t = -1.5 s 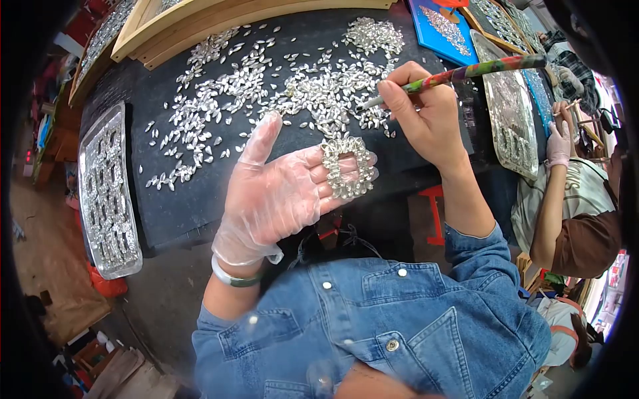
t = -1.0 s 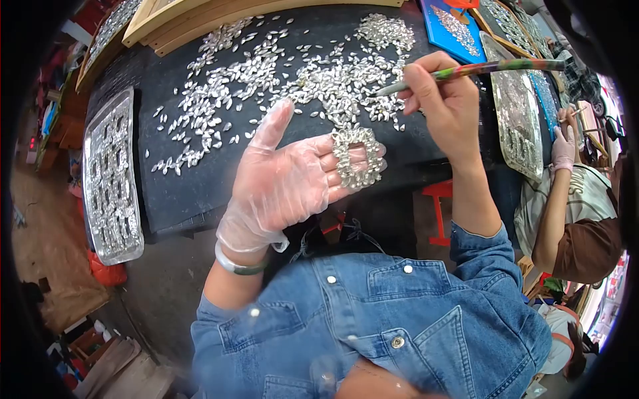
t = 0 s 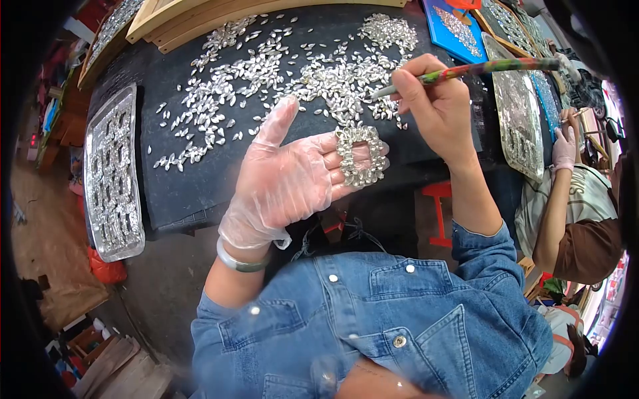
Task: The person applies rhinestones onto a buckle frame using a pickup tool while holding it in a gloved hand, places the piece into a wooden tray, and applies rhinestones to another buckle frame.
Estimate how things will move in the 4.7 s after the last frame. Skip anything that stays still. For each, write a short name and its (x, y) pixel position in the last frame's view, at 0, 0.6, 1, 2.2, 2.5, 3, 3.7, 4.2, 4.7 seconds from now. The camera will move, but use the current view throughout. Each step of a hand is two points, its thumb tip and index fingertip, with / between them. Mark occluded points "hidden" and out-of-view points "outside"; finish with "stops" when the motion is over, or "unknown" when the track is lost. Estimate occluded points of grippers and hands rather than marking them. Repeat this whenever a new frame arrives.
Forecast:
multicolored pickup pen: (464, 70) (463, 67) (462, 68) (457, 133) (457, 135) (467, 107) (459, 96) (466, 112) (464, 122)
right hand: (394, 79)/(398, 87) (393, 79)/(395, 85) (390, 82)/(394, 88) (385, 111)/(387, 108) (382, 114)/(388, 112) (399, 98)/(399, 99) (390, 97)/(393, 100) (399, 115)/(396, 117) (379, 132)/(384, 135)

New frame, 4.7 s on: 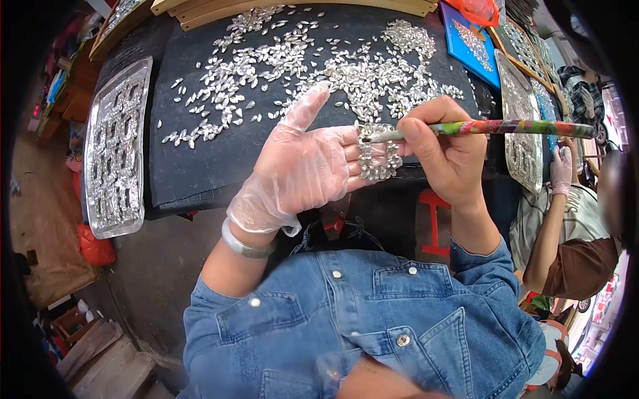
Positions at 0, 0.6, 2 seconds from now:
rhinestone buckle frame: (378, 152) (378, 152) (364, 123)
multicolored pickup pen: (481, 127) (480, 130) (490, 98)
right hand: (403, 128)/(407, 131) (403, 131)/(405, 132) (430, 93)/(429, 99)

